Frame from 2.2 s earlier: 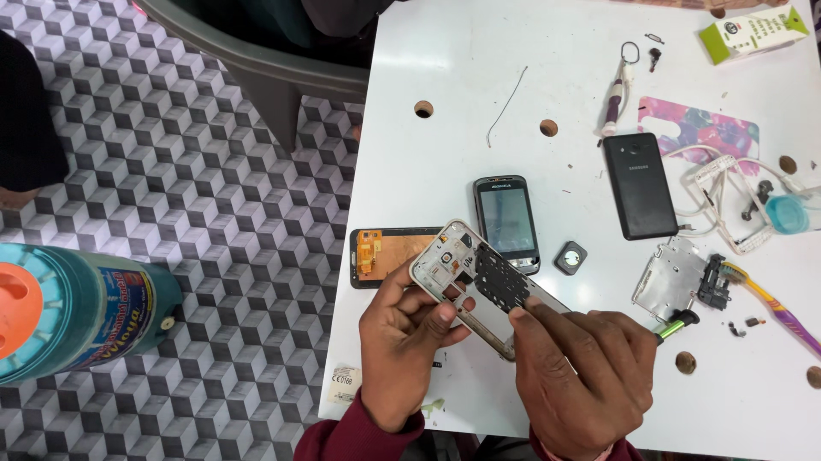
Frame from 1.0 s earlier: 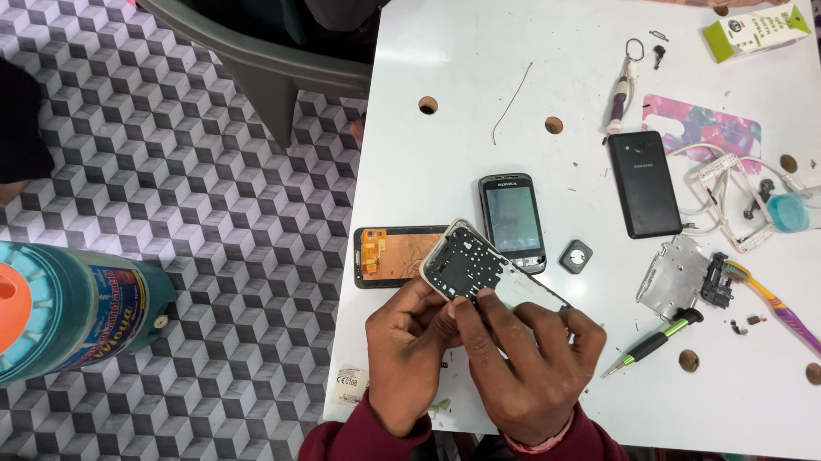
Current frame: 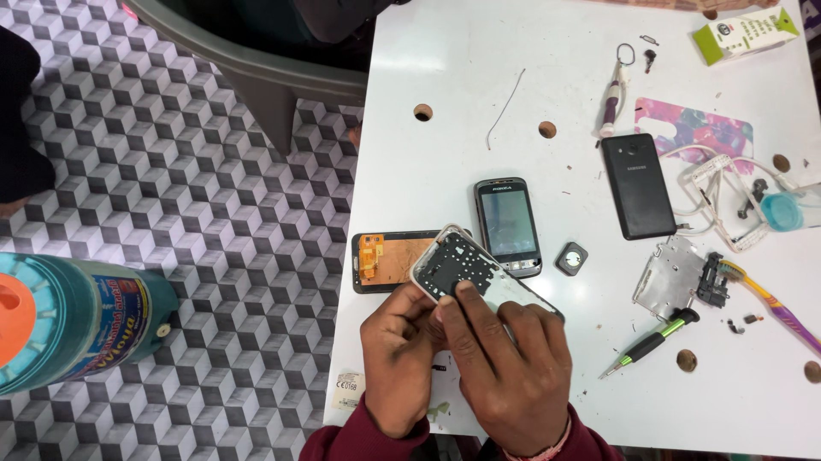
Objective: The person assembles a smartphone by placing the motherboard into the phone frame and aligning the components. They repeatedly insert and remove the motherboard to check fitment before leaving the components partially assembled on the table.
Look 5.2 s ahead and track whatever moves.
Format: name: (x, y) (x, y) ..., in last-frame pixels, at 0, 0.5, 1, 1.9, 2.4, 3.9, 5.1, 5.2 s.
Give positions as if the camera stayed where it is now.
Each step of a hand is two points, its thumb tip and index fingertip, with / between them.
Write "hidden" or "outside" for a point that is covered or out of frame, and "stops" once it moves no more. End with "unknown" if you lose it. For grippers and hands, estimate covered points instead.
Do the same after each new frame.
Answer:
white phone frame: (485, 295) (481, 291) (480, 292) (490, 302) (487, 294) (596, 204) (609, 216) (613, 217)
phone motherboard with black and silver backing plate: (488, 293) (483, 291) (480, 292) (490, 302) (487, 295) (595, 206) (610, 218) (614, 217)
left hand: (446, 304)/(455, 289) (442, 305)/(447, 285) (440, 301)/(448, 281) (459, 310)/(457, 284) (465, 300)/(443, 261) (565, 204)/(550, 197) (628, 242)/(600, 234) (636, 243)/(605, 242)
right hand: (466, 325)/(451, 295) (465, 326)/(446, 295) (457, 339)/(446, 293) (543, 320)/(525, 281) (550, 323)/(537, 299) (634, 211)/(633, 207) (584, 249)/(577, 247) (589, 243)/(579, 241)

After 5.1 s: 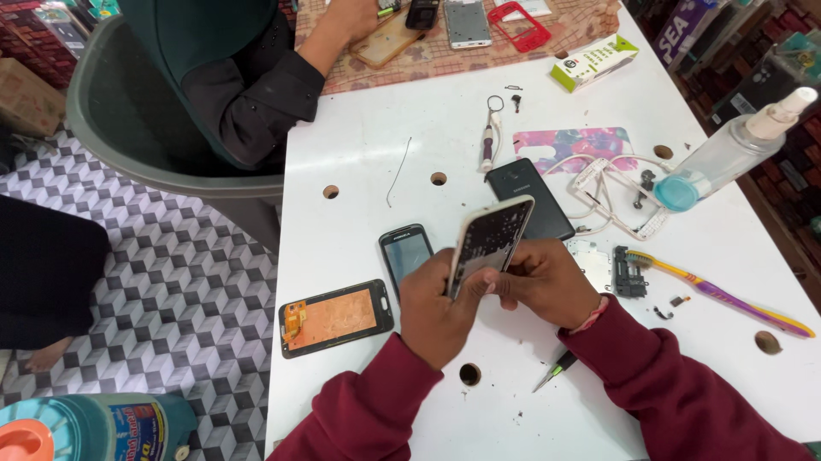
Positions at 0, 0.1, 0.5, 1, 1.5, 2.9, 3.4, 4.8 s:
white phone frame: (488, 250) (489, 249) (506, 267) (493, 263) (497, 264) (494, 268) (489, 274) (532, 287)
phone motherboard with black and silver backing plate: (489, 251) (490, 250) (509, 268) hidden hidden (494, 269) (489, 274) (532, 287)
left hand: (493, 270)/(476, 269) (495, 270)/(480, 275) (498, 284)/(489, 284) (470, 278)/(481, 257) (469, 279)/(481, 260) (452, 262)/(456, 303) (444, 257)/(465, 300) (491, 287)/(489, 268)
right hand: (485, 285)/(482, 284) (486, 278)/(482, 278) (531, 258)/(529, 206) (529, 277)/(523, 215) (532, 268)/(531, 218) (523, 248)/(513, 217) (518, 242)/(504, 217) (537, 233)/(538, 210)

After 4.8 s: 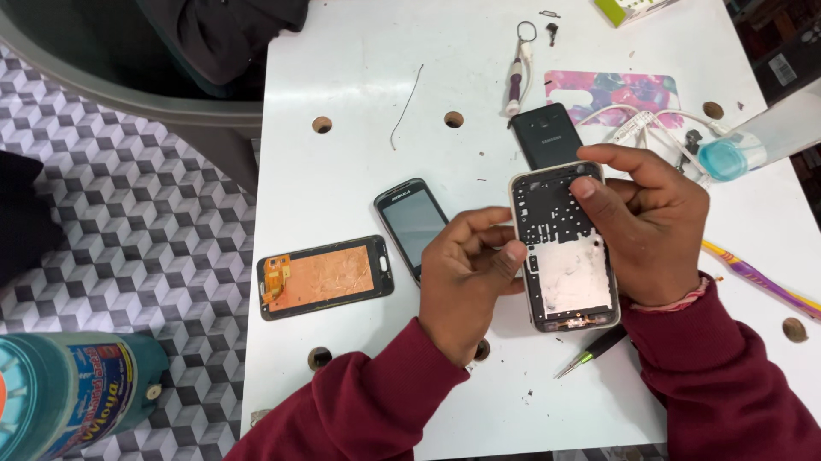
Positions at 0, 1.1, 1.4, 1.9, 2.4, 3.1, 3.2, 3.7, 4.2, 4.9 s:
white phone frame: (564, 247) (550, 266) (546, 268) (551, 266) (561, 263) (547, 265) (549, 264) (550, 265) (546, 260) (493, 231)
phone motherboard with black and silver backing plate: (564, 247) (550, 266) (546, 268) (551, 266) (561, 263) (547, 265) (549, 264) (550, 265) (546, 260) (493, 232)
left hand: (518, 243)/(514, 222) (490, 244)/(494, 249) (485, 248)/(486, 256) (481, 250)/(488, 259) (512, 239)/(503, 249) (468, 236)/(480, 249) (469, 236)/(480, 250) (484, 224)/(485, 231) (481, 225)/(483, 215) (429, 198)/(437, 200)
right hand: (579, 185)/(582, 157) (555, 214)/(567, 179) (552, 217)/(564, 182) (566, 209)/(573, 179) (570, 213)/(582, 178) (556, 221)/(573, 180) (555, 219)/(573, 179) (557, 216)/(574, 177) (553, 215)/(570, 175) (493, 287)/(506, 181)

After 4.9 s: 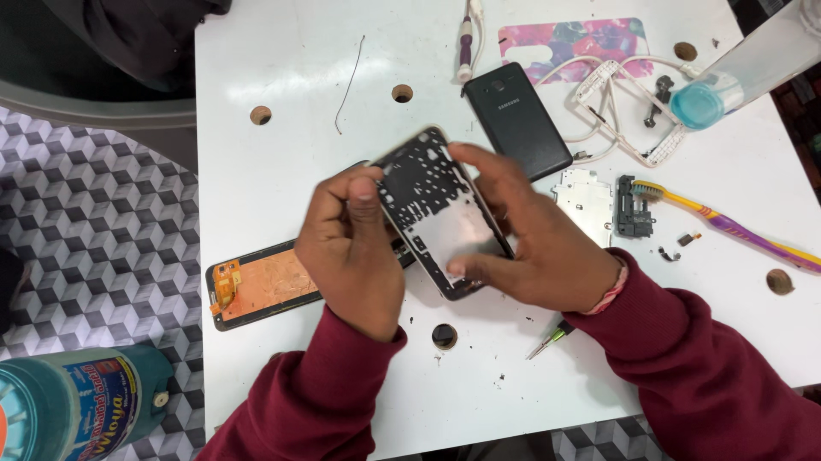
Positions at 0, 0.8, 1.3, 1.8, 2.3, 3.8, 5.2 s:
white phone frame: (441, 211) (412, 255) (413, 249) (433, 231) (448, 217) (484, 266) (479, 259)
phone motherboard with black and silver backing plate: (441, 213) (412, 255) (413, 249) (428, 237) (451, 231) (484, 282) (459, 256)
left hand: (364, 184)/(381, 183) (366, 179)/(379, 184) (370, 178)/(383, 181) (392, 182)/(416, 197) (368, 176)/(393, 188) (496, 245)/(489, 267) (456, 211)/(476, 237)
right hand: (446, 272)/(452, 154) (414, 333)/(411, 286) (422, 324)/(409, 274) (431, 291)/(438, 239) (487, 235)/(479, 150) (497, 262)/(462, 181) (465, 299)/(469, 174)

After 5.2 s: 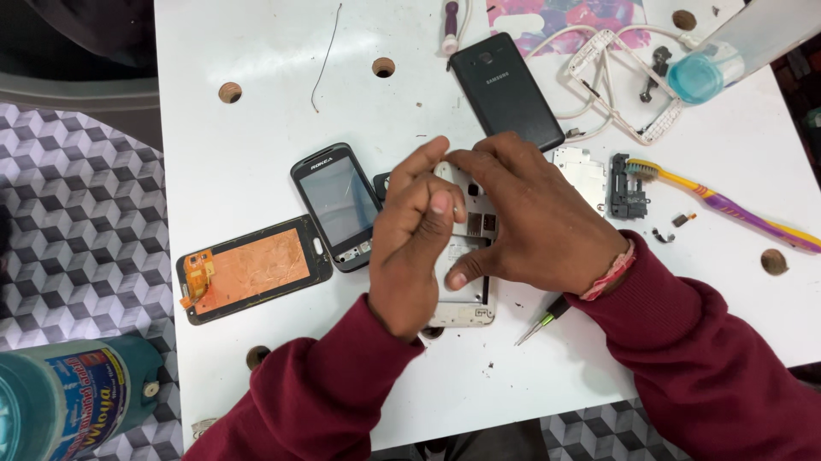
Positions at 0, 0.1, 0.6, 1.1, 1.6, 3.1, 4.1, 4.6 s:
white phone frame: (464, 246) (462, 242) (448, 232) (460, 229) (472, 218) (455, 152) (502, 149) (518, 162)
left hand: (437, 196)/(460, 223) (432, 190)/(455, 219) (399, 173)/(423, 204) (441, 191)/(451, 211) (427, 188)/(446, 214) (385, 168)/(394, 164) (438, 211)/(413, 170) (433, 220)/(416, 204)
right hand: (450, 287)/(454, 156) (446, 285)/(453, 154) (444, 326)/(458, 284) (460, 317)/(454, 290) (489, 290)/(480, 254) (548, 139)/(519, 135) (501, 185)/(517, 177) (478, 204)/(480, 203)

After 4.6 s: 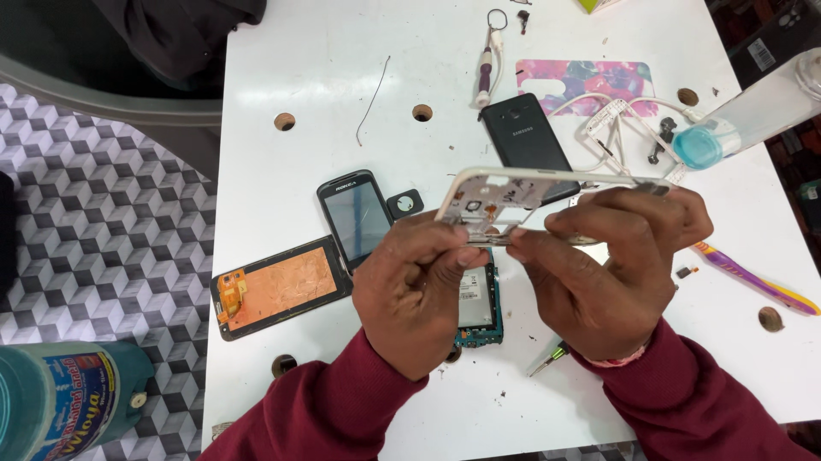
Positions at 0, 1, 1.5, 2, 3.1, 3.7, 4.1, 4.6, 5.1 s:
white phone frame: (552, 205) (575, 242) (571, 226) (568, 227) (563, 232) (540, 243) (547, 235) (554, 210) (546, 200)
left hand: (469, 250)/(457, 233) (486, 262)/(453, 242) (484, 259)/(457, 230) (478, 251)/(448, 230) (464, 254)/(470, 234) (453, 265)/(477, 237) (448, 272)/(468, 231) (457, 253)/(469, 223) (453, 226)/(468, 234)
right hand: (509, 239)/(514, 238) (502, 252)/(515, 250) (493, 255)/(508, 247) (497, 247)/(504, 252) (496, 254)/(496, 259) (493, 258)/(484, 261) (494, 254)/(486, 256) (518, 229)/(510, 237) (514, 226)/(508, 235)

